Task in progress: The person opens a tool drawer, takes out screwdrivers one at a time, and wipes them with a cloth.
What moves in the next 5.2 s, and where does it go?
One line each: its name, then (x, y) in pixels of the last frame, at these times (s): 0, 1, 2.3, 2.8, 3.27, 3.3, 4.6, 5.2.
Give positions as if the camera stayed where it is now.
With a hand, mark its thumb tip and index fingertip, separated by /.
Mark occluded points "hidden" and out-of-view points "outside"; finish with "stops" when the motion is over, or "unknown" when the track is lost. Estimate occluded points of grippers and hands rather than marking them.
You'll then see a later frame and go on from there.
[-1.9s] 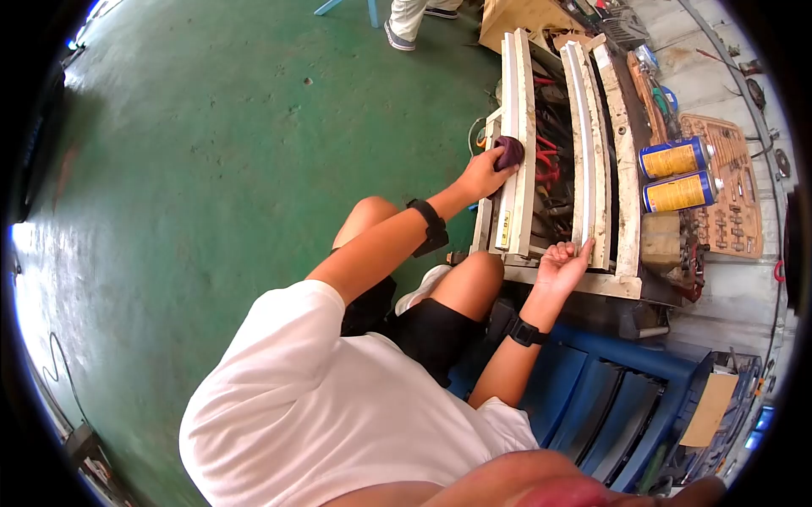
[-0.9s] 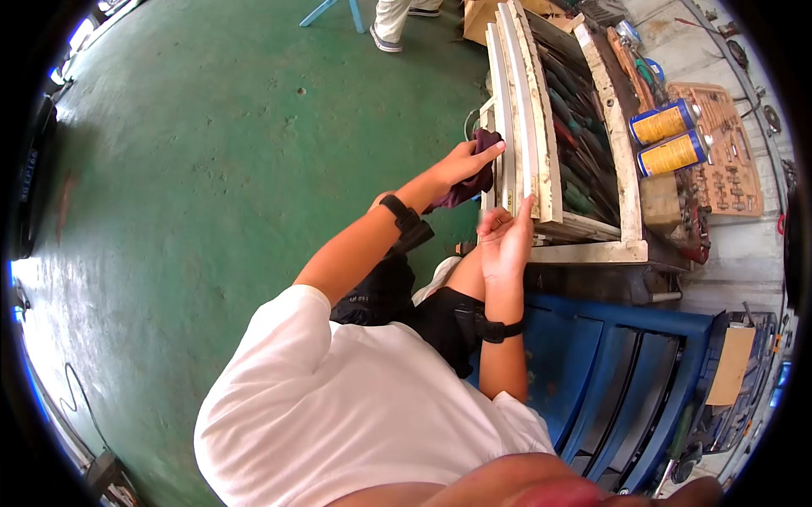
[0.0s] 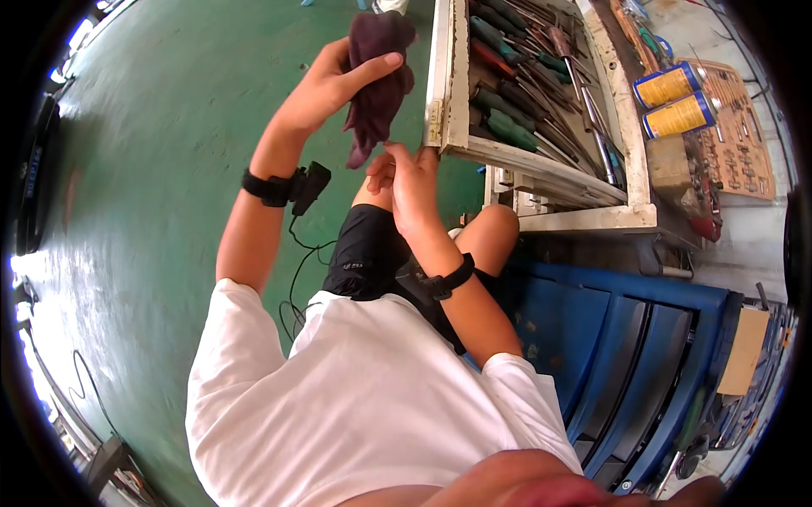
maroon cloth: (378, 79) (525, 248) (543, 250) (539, 258) (536, 248) (536, 248) (524, 250) (542, 246)
long yellow-handled screwdriver: hidden hidden hidden hidden (530, 66) (530, 66) (519, 62) (534, 41)
large teal-and-black-handled screwdriver: (505, 49) (505, 49) (505, 49) (505, 49) (505, 49) (513, 69) (505, 124) (505, 124)
left hand: (397, 60)/(399, 59) (502, 39)/(503, 32) (516, 70)/(506, 61) (512, 66)/(516, 54) (517, 59)/(495, 31) (508, 64)/(489, 34) (496, 45)/(496, 33) (505, 13)/(493, 2)
right hand: (390, 142)/(390, 154) (511, 274)/(535, 240) (533, 265)/(533, 248) (531, 268)/(530, 258) (530, 258)/(528, 248) (530, 258)/(528, 248) (519, 257)/(515, 251) (537, 251)/(531, 243)

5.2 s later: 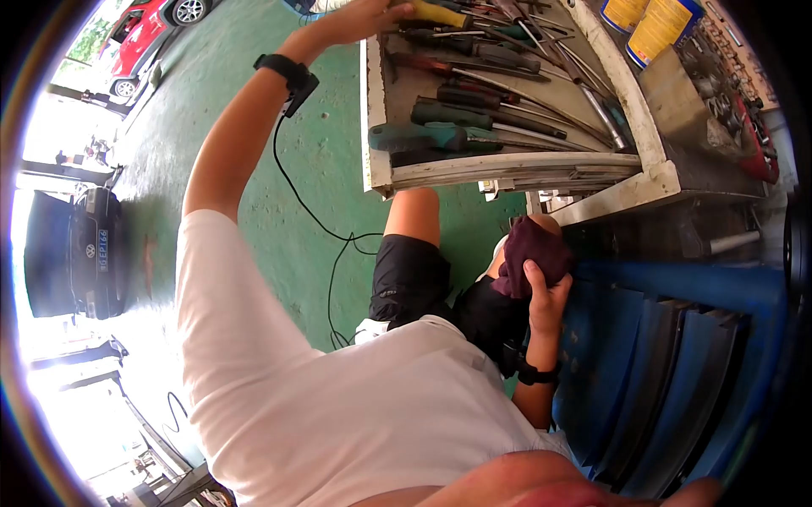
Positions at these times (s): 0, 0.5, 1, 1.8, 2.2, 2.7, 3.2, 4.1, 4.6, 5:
maroon cloth: (535, 253) (526, 269) (449, 310) (286, 293) (311, 241) (312, 205) (336, 161) (339, 168) (326, 187) (315, 222)
long yellow-handled screwdriver: (464, 22) (391, 74) (368, 102) (290, 231) (321, 270) (299, 229) (267, 222) (267, 225) (280, 220) (306, 222)
left hand: (410, 13)/(401, 7) (323, 74)/(316, 77) (318, 131)/(333, 104) (323, 320)/(301, 281) (327, 304)/(325, 292) (296, 251)/(286, 239) (257, 236)/(255, 236) (259, 238)/(252, 247) (273, 242)/(267, 238) (289, 238)/(287, 234)
right hand: (527, 262)/(524, 252) (523, 275)/(524, 267) (439, 321)/(456, 320) (264, 293)/(281, 244) (289, 209)/(288, 202) (308, 171)/(300, 175) (343, 132)/(327, 134) (322, 169)/(330, 154) (333, 185)/(305, 172) (322, 226)/(302, 211)

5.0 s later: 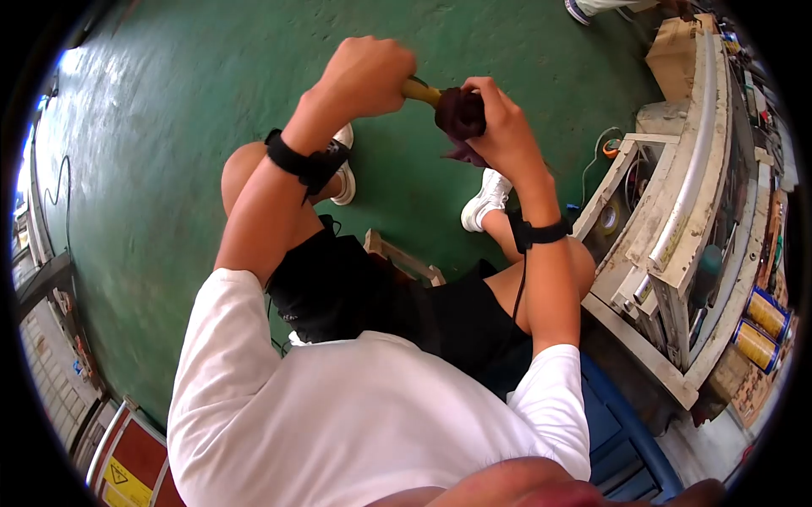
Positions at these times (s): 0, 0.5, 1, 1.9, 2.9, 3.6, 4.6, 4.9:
maroon cloth: (461, 117) (520, 101) (479, 115) (486, 106) (537, 110) (493, 116) (507, 112) (491, 99)
long yellow-handled screwdriver: (434, 96) (443, 52) (443, 76) (458, 38) (469, 88) (454, 99) (466, 79) (465, 88)
left hand: (391, 91)/(392, 82) (393, 42)/(383, 37) (411, 30)/outside (500, 37)/(494, 39) (468, 109)/(477, 86) (443, 111)/(469, 76) (445, 81)/(452, 70) (452, 95)/(465, 83)
right hand: (459, 127)/(463, 89) (512, 106)/(530, 78) (463, 122)/(485, 83) (464, 105)/(499, 75) (565, 86)/(535, 72) (509, 76)/(479, 74) (505, 89)/(501, 71) (457, 109)/(488, 81)

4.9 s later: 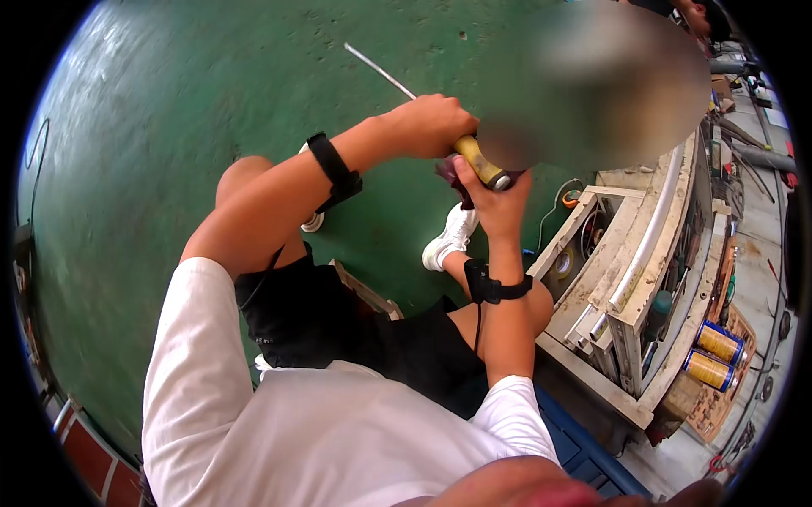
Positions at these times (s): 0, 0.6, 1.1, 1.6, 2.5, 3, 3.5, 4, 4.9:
maroon cloth: (488, 158) (502, 176) (525, 182) (520, 186) (549, 141) (497, 140) (523, 152) (550, 165) (555, 165)
long yellow-handled screwdriver: (464, 143) (473, 126) (503, 127) (507, 124) (501, 106) (484, 107) (495, 114) (503, 105) (499, 107)
left hand: (450, 146)/(463, 137) (471, 148)/(460, 127) (452, 114)/(432, 99) (474, 115)/(425, 104) (484, 107)/(432, 100) (484, 112)/(435, 106) (486, 118)/(443, 108) (484, 107)/(440, 94) (470, 102)/(445, 87)
right hand: (458, 163)/(487, 140) (519, 158)/(527, 142) (561, 165)/(565, 146) (572, 147)/(573, 149) (546, 152)/(554, 123) (505, 145)/(508, 114) (532, 146)/(540, 121) (560, 152)/(576, 127) (562, 152)/(576, 130)

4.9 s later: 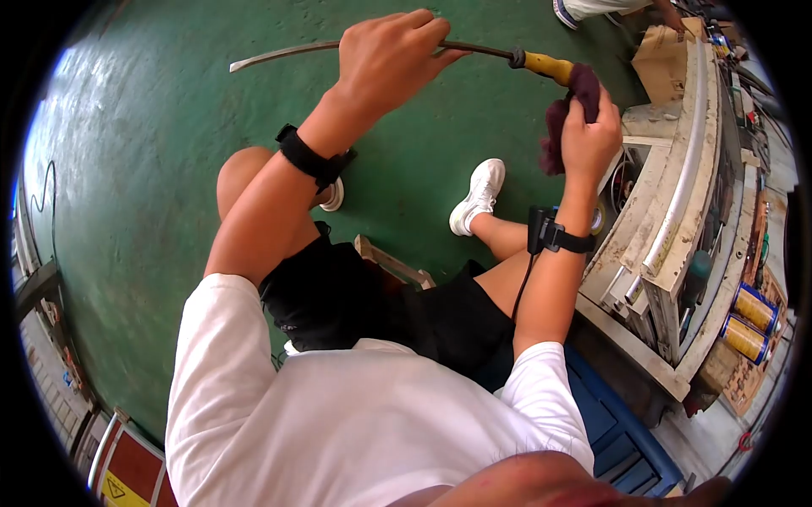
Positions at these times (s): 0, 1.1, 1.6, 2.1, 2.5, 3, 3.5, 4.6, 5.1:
maroon cloth: (570, 112) (559, 112) (555, 116) (550, 110) (569, 123) (556, 122) (552, 119) (528, 115) (585, 126)
long yellow-handled screwdriver: (495, 53) (486, 68) (479, 55) (497, 53) (501, 58) (493, 60) (495, 66) (491, 50) (494, 55)
left hand: (462, 53)/(430, 42) (458, 68)/(423, 54) (457, 56)/(406, 49) (475, 60)/(421, 52) (480, 63)/(425, 50) (461, 56)/(422, 50) (470, 62)/(441, 50) (463, 52)/(429, 48) (467, 52)/(419, 38)
right hand: (576, 97)/(587, 72) (564, 91)/(574, 79) (560, 95)/(573, 80) (560, 90)/(571, 70) (588, 93)/(596, 75) (571, 91)/(577, 77) (574, 89)/(584, 76) (544, 86)/(552, 71) (634, 110)/(625, 90)

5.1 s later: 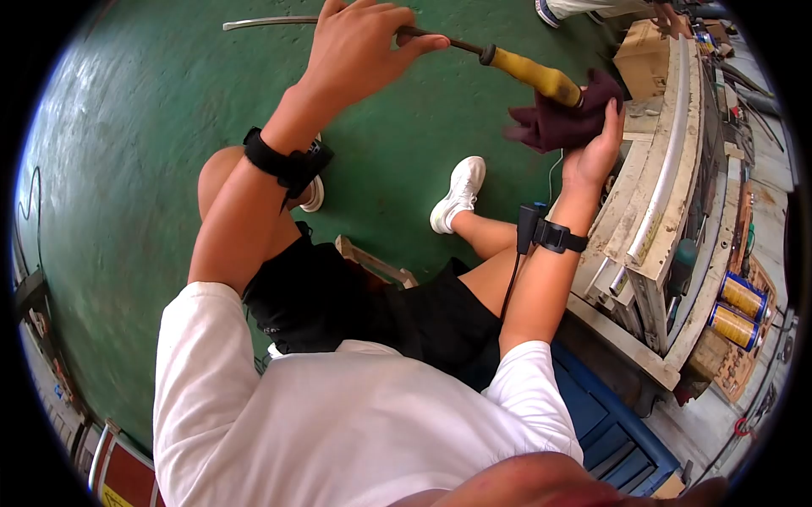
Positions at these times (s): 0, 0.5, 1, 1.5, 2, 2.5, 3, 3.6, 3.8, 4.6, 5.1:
maroon cloth: (566, 120) (542, 126) (558, 132) (534, 118) (523, 101) (485, 161) (455, 196) (460, 145) (464, 124) (474, 100) (452, 103)
long yellow-handled screwdriver: (475, 49) (499, 73) (507, 95) (492, 58) (463, 57) (444, 108) (414, 114) (490, 61) (478, 57) (440, 96) (430, 102)
left hand: (448, 47)/(400, 34) (469, 64)/(412, 77) (474, 87)/(406, 108) (463, 51)/(415, 44) (442, 45)/(399, 36) (437, 89)/(411, 65) (446, 82)/(452, 50) (499, 109)/(482, 102) (485, 84)/(477, 89) (412, 114)/(399, 103) (404, 117)/(393, 105)
right hand: (615, 103)/(606, 84) (620, 114)/(596, 79) (623, 139)/(594, 61) (567, 85)/(576, 79) (496, 111)/(532, 77) (467, 163)/(475, 132) (434, 194)/(415, 151) (454, 111)/(457, 106) (451, 102)/(466, 99) (449, 88)/(500, 82) (435, 103)/(463, 74)

